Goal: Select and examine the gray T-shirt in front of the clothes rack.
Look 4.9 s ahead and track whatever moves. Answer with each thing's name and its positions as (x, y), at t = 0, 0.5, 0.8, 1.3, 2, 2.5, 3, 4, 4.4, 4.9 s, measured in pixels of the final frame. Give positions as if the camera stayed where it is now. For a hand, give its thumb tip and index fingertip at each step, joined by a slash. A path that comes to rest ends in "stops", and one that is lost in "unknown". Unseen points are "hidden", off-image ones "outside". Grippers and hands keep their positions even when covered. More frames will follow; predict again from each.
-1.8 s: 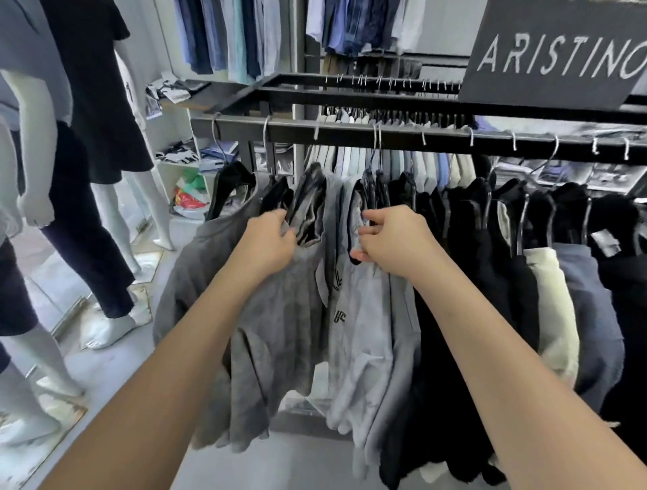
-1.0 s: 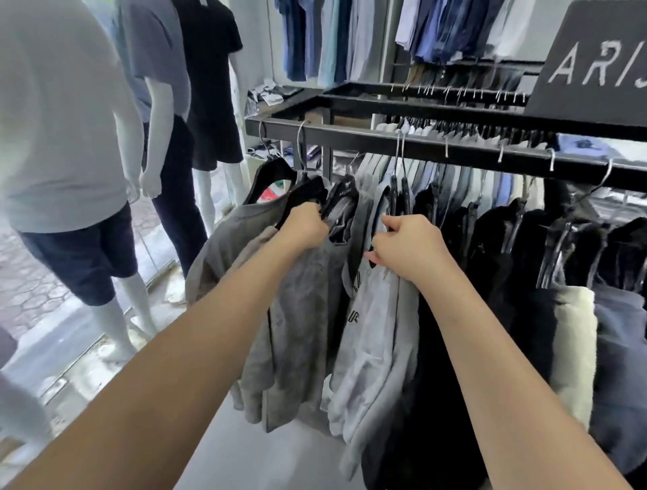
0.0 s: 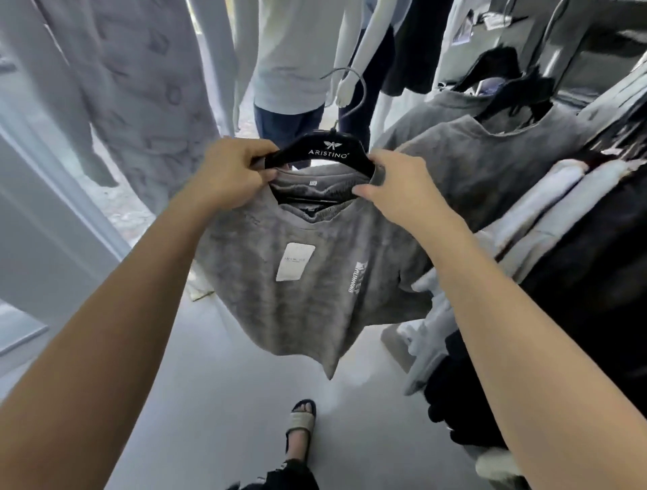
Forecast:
mottled gray T-shirt on hanger: (308, 263) (262, 277) (262, 295) (225, 324) (279, 315) (342, 270) (423, 200) (474, 168) stops
pale gray printed T-shirt on hanger: (511, 227) (511, 227) (511, 227) (511, 227) (511, 227) (511, 227) (511, 227) (488, 213) (476, 181) (475, 182)
plain gray T-shirt on hanger: (556, 222) (556, 222) (556, 222) (556, 222) (556, 222) (556, 222) (556, 222) (539, 225) (541, 244) (563, 255)
left hand: (271, 173)/(281, 165) (189, 194)/(189, 185) (251, 196)/(246, 215) (223, 216)/(230, 221) (237, 220)/(255, 228) (356, 172)/(368, 182) (497, 123)/(504, 124) (608, 146)/(634, 107) (572, 134)/(607, 90) (559, 133)/(584, 90)
right hand: (352, 184)/(358, 167) (280, 201)/(280, 205) (258, 220)/(249, 221) (241, 234)/(234, 224) (305, 215)/(313, 219) (381, 153)/(390, 138) (511, 90)/(553, 76) (642, 116)/outside outside outside

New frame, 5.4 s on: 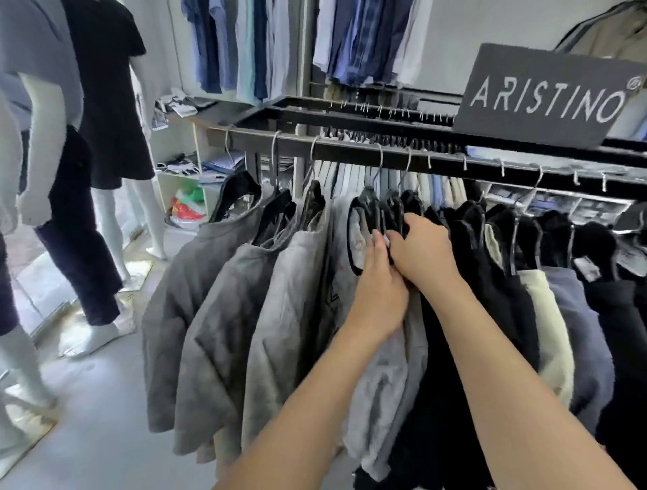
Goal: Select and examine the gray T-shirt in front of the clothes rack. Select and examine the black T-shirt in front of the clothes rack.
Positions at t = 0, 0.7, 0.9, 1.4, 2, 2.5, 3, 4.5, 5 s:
pale gray printed T-shirt on hanger: (369, 359) (318, 362) (312, 369) (302, 308) stops
plain gray T-shirt on hanger: (412, 354) (378, 342) (376, 342) (372, 359) (466, 429) stops
plain black T-shirt on hanger: (440, 384) (440, 384) (440, 384) (429, 352) (504, 389) (466, 380) (509, 374) outside outside
black RELOAD T-shirt on hanger: hidden hidden hidden hidden (449, 377) (454, 382) (466, 372) hidden hidden
left hand: (395, 266)/(379, 228) (346, 267)/(340, 223) (340, 263)/(338, 221) (381, 260)/(377, 215) (438, 248)/(423, 213) (421, 260)/(409, 242) (425, 229)/(418, 237) outside outside
right hand: (392, 227)/(403, 236) (393, 233)/(399, 239) (391, 229)/(396, 243) (434, 247)/(434, 232) (444, 252)/(454, 238) (473, 252)/(489, 260) (470, 250)/(494, 260) outside outside

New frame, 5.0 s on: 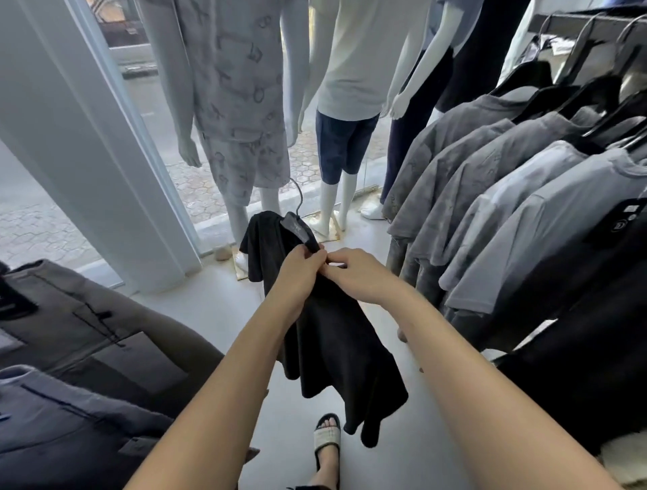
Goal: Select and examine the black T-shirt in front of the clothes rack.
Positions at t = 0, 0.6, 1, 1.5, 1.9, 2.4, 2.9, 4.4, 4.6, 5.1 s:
plain black T-shirt on hanger: (334, 333) (325, 341) (376, 352) (476, 328) (521, 281) (602, 206) (569, 215) (591, 258) stops
black RELOAD T-shirt on hanger: hidden hidden hidden hidden hidden outside (642, 278) (585, 254) (601, 265) (622, 272)
left hand: (327, 253)/(328, 253) (324, 277)/(329, 277) (359, 261)/(380, 269) (477, 219)/(493, 230) (592, 207)/(602, 198) outside outside outside outside outside
right hand: (321, 263)/(309, 267) (376, 283)/(390, 259) (421, 279)/(417, 272) (537, 235)/(565, 192) (624, 167)/(612, 166) outside outside outside outside outside

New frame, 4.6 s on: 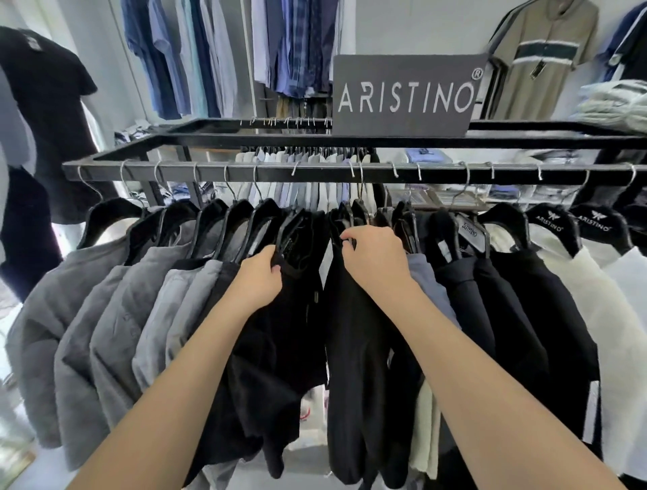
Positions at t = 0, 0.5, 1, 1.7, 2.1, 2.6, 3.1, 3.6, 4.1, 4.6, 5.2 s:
black RELOAD T-shirt on hanger: (283, 343) (295, 344) (279, 378) outside outside outside outside outside outside (266, 421) (292, 348)
black alo T-shirt on hanger: (362, 354) (365, 380) (348, 389) (347, 382) stops
left hand: (278, 263)/(278, 256) (291, 247)/(289, 246) (257, 330)/(260, 303) outside outside outside outside outside outside (258, 314)/(260, 313) (292, 249)/(294, 248)
right hand: (352, 238)/(341, 234) (338, 264)/(342, 238) (317, 310)/(316, 297) (246, 463)/(212, 450) outside outside outside outside (265, 389)/(267, 398) (266, 282)/(262, 278) (286, 238)/(291, 222)

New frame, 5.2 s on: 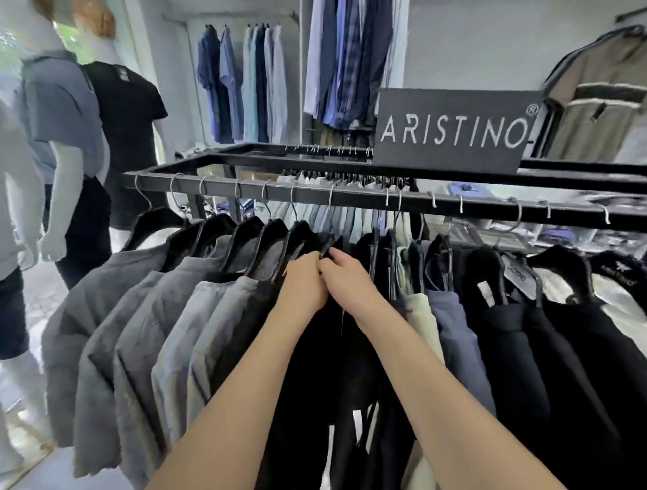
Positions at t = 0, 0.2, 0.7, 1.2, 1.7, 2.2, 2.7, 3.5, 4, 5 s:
black RELOAD T-shirt on hanger: (308, 379) (309, 376) (301, 338) stops
black alo T-shirt on hanger: (359, 394) (359, 394) (358, 381) (336, 382) (333, 378) (360, 376) (343, 424) outside outside outside
charcoal black T-shirt on hanger: (391, 362) (394, 370) (402, 392) (411, 390) (419, 392) (416, 383) (413, 422) hidden hidden (422, 377)
left hand: (320, 272)/(321, 272) (317, 274)/(325, 275) (379, 281)/(374, 253) (357, 285)/(357, 252) (345, 290)/(347, 255) (364, 279)/(366, 268) (324, 369)/(333, 331) outside outside outside
right hand: (315, 261)/(321, 246) (322, 269)/(325, 250) (390, 268)/(388, 257) (423, 270)/(415, 260) (423, 267)/(412, 261) (417, 267)/(412, 262) (415, 292)/(416, 255) outside outside outside

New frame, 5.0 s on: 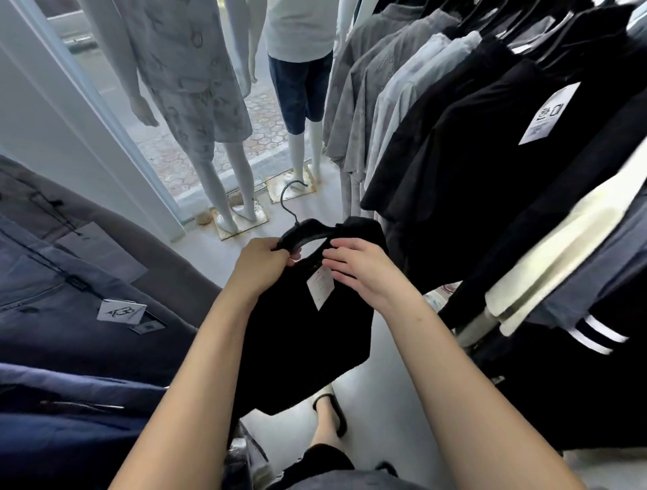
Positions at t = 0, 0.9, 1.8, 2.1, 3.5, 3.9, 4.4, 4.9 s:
black alo T-shirt on hanger: (308, 328) (401, 264) (525, 147) (534, 145) (505, 124) stops
charcoal black T-shirt on hanger: (551, 217) (551, 217) (551, 217) (571, 158) (526, 167) (516, 168) (565, 115) (565, 115)
cream T-shirt on hanger: (566, 242) (566, 242) (566, 242) (566, 242) (601, 190) (598, 186) (542, 193) (553, 203)
slate blue T-shirt on hanger: (596, 273) (596, 273) (596, 273) (596, 273) (596, 273) (596, 273) outside outside
left hand: (284, 258)/(302, 255) (425, 168)/(435, 164) (627, 15)/outside (638, 25)/outside outside/(630, 74) (637, 67)/(626, 76) outside outside
right hand: (328, 252)/(327, 245) (448, 152)/(446, 140) outside outside outside outside outside outside

